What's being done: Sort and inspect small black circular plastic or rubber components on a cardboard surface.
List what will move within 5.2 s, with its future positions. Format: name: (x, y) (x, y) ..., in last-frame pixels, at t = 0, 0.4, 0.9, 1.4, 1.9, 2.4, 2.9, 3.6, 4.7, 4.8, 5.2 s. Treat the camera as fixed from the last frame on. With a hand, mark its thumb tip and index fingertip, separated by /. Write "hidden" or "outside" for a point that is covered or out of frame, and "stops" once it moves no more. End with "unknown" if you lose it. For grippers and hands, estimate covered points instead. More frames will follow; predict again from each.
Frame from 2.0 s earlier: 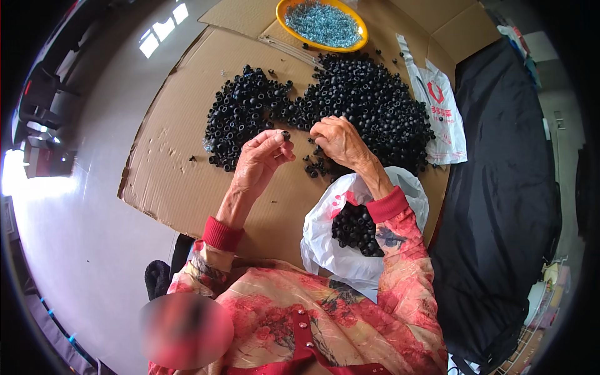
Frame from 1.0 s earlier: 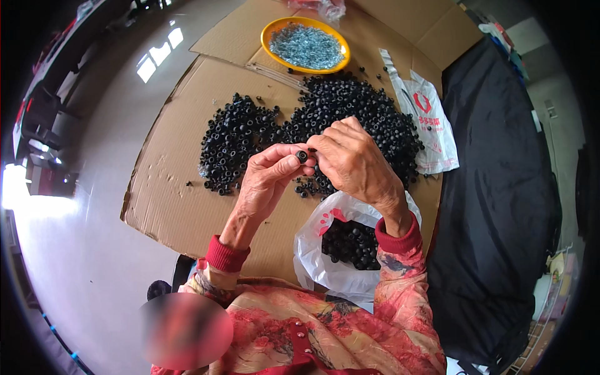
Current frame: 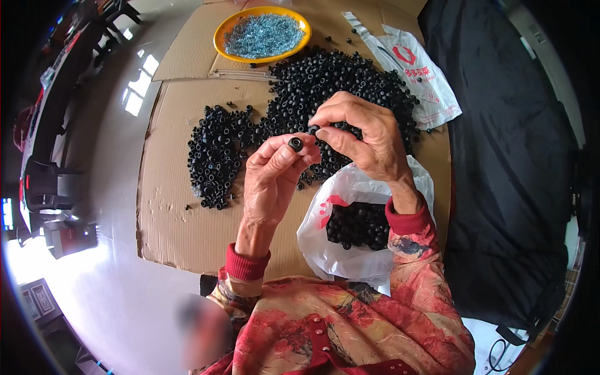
black round hollow plastic shell: (295, 144) (304, 144) (309, 146) (313, 146) (314, 144) (318, 142) (318, 136) hidden hidden hidden hidden
left hand: (284, 147)/(297, 137) (295, 150)/(303, 139) (301, 152)/(308, 142) (298, 150)/(310, 144) (300, 149)/(308, 143) (304, 147)/(314, 141) (305, 138)/(315, 133) (359, 231)/(362, 223) (274, 223)/(270, 207) (273, 227)/(270, 210) (287, 193)/(285, 178)
right hand: (318, 134)/(317, 123) (319, 140)/(318, 129) (321, 143)/(319, 134) (320, 144)/(321, 135) (323, 155)/(320, 131) (325, 149)/(324, 130) (323, 141)/(320, 126) (398, 81)/(391, 70) (307, 190)/(308, 185) (311, 203)/(313, 198) (321, 202)/(322, 195)

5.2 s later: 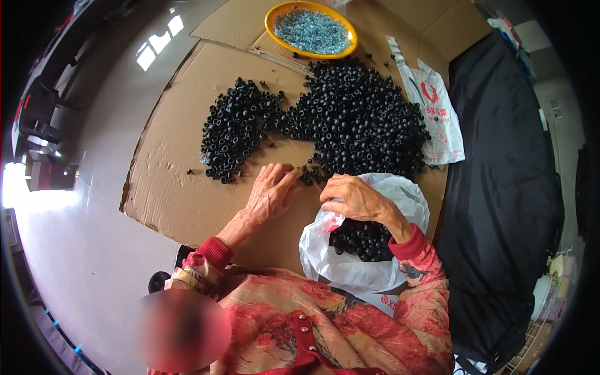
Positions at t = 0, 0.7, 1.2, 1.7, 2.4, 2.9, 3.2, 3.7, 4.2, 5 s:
black round hollow plastic shell: hidden hidden hidden hidden hidden (297, 167) (294, 162) (283, 152) (295, 155) (291, 122)
left hand: (295, 189)/(298, 173) (307, 190)/(309, 175) (308, 191)/(310, 173) (295, 166)/(286, 141) (276, 187)/(274, 175) (293, 173)/(294, 162) (292, 167)/(291, 159) (270, 154)/(285, 150) (284, 157)/(294, 150) (277, 119)/(291, 121)
right hand: (327, 206)/(329, 200) (318, 143)/(308, 127) (329, 148)/(323, 141) (318, 141)/(309, 127) (315, 146)/(313, 146) (310, 152)/(309, 151) (303, 138)/(303, 135) (304, 137)/(308, 137) (298, 165)/(292, 148) (296, 129)/(295, 115)

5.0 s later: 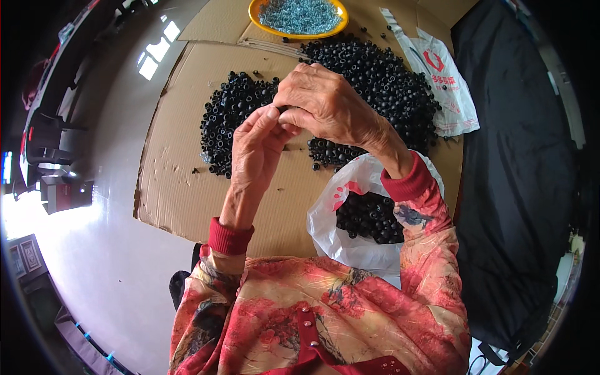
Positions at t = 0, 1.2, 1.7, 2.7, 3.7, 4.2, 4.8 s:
black round hollow plastic shell: (282, 110) (265, 147) (259, 145) (285, 128) (260, 108) (272, 115) (287, 122)
left hand: (268, 110)/(283, 109) (256, 148)/(266, 145) (252, 147)/(262, 144) (277, 130)/(288, 122) (246, 111)/(265, 104) unknown
right hand: (288, 116)/(284, 103) (313, 124)/(311, 124) (296, 134)/(301, 131) (291, 130)/(302, 123) (318, 142)/(316, 142) (317, 146)/(318, 148) (328, 127)/(323, 117)

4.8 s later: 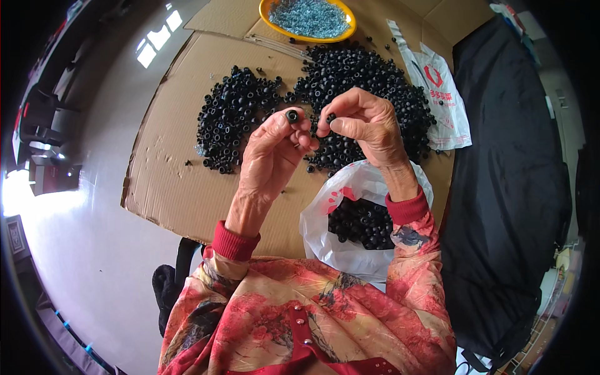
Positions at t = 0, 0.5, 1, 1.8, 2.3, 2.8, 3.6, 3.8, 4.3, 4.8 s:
black round hollow plastic shell: (292, 116) (306, 122) (312, 118) (325, 120) (329, 116) (334, 117) stops
small black plastic plunger: (331, 118) (339, 113) (341, 110) (330, 117) (337, 111) (340, 109) (342, 108) (343, 108) (341, 111) hidden
left hand: (279, 117)/(298, 112) (291, 122)/(314, 119) (297, 119)/(319, 114) (311, 120)/(325, 114) (314, 118)/(330, 113) (318, 117)/(336, 112) (320, 121)/(335, 112) (322, 120)/(336, 111) stops
right hand: (332, 125)/(328, 115) (344, 119)/(336, 108) (342, 116)/(340, 104) (336, 120)/(334, 112) (345, 112)/(339, 105) (349, 112)/(346, 103) (351, 110)/(349, 103) (351, 110)/(350, 103) (345, 130)/(350, 105) (342, 127)/(348, 104)

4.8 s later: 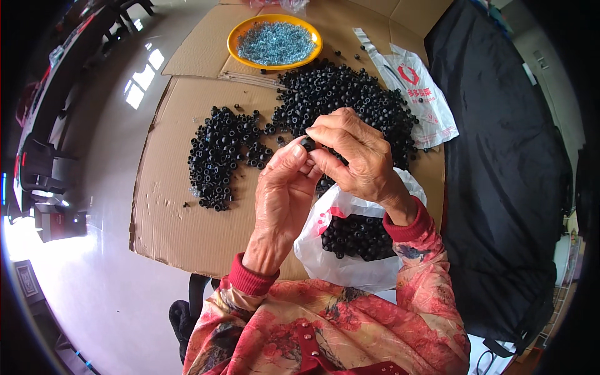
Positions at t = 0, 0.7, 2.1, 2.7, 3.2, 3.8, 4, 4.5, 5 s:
black round hollow plastic shell: (307, 143) (349, 209) hidden hidden hidden hidden hidden hidden hidden
black round hollow plastic shell: hidden (265, 178) (291, 159) (288, 160) (291, 164) (242, 156) (243, 155) (265, 140) (278, 143)
left hand: (295, 147)/(308, 136) (241, 158)/(246, 151) (282, 162)/(294, 162) (277, 158)/(295, 160) (277, 161)/(292, 161) (232, 160)/(242, 155) (235, 159)/(246, 153) (259, 141)/(272, 134) (274, 145)/(282, 136)
right hand: (315, 153)/(315, 132) (356, 208)/(354, 198) (301, 155)/(287, 156) (296, 167)/(294, 148) (297, 167)/(290, 156) (281, 184)/(286, 182) (281, 182)/(286, 183) (292, 137)/(293, 131) (288, 141)/(288, 136)

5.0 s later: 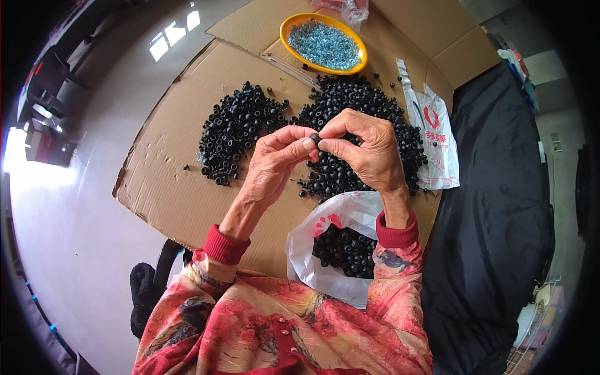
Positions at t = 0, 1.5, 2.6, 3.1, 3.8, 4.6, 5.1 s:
black round hollow plastic shell: (315, 140) (269, 117) (273, 120) (267, 117) (301, 136) (302, 144) (305, 143)
small black plastic plunger: hidden (279, 160) (291, 164) (301, 154) (325, 130) (314, 140) (324, 134)
left hand: (308, 141)/(316, 135) (257, 120)/(271, 113) (261, 123)/(276, 119) (256, 120)/(270, 113) (289, 136)/(306, 132) (291, 142)/(306, 140) (292, 142)/(307, 139)
right hand: (323, 141)/(326, 137) (286, 166)/(282, 157) (295, 166)/(296, 164) (273, 184)/(274, 185) (318, 138)/(329, 126) (319, 139)/(318, 131) (324, 140)/(326, 131)

